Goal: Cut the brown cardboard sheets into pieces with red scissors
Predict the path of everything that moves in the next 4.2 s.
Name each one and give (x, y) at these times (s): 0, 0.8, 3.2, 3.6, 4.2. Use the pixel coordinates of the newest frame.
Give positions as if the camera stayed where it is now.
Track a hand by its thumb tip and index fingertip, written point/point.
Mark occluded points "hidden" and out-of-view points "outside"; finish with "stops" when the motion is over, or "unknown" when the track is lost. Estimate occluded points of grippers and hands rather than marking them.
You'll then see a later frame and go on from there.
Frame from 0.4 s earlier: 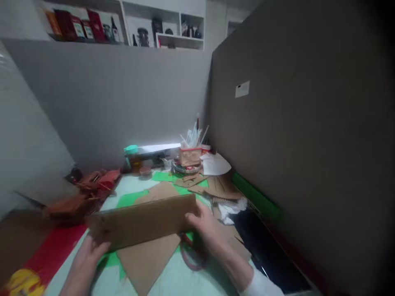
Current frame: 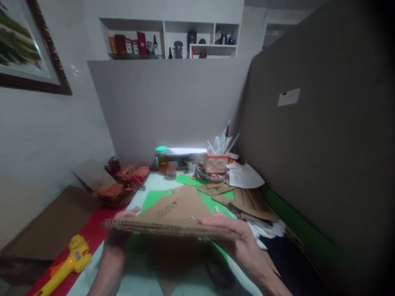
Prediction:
brown corrugated cardboard sheet: (172, 226) (171, 229) (198, 274) (195, 268) (160, 249)
right hand: (209, 234)/(201, 225) (230, 202)/(231, 190) (209, 240)/(206, 227) (229, 205)/(215, 211) (224, 216)/(206, 229)

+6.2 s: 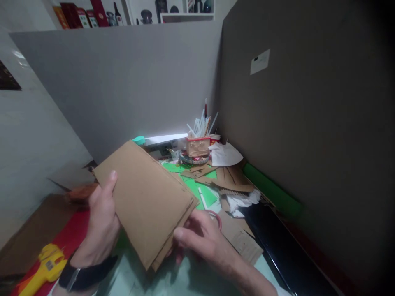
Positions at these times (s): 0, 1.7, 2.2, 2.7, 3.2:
brown corrugated cardboard sheet: (147, 201) hidden (171, 229) (163, 248) (165, 234)

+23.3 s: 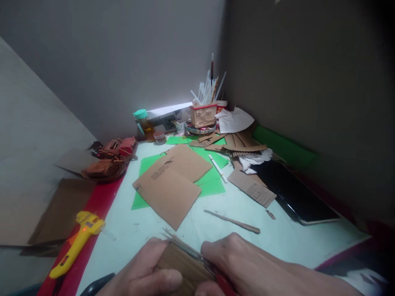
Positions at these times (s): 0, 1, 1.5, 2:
brown corrugated cardboard sheet: (182, 275) (185, 275) (179, 256) (146, 236)
red-handled scissors: (207, 265) (213, 263) (237, 209) (224, 185)
left hand: (181, 273)/(192, 252) (186, 267)/(196, 248) (160, 226)/(169, 212) (123, 204)/(127, 190)
right hand: (207, 287)/(208, 277) (189, 274)/(218, 277) (239, 216)/(241, 220) (239, 193)/(225, 184)

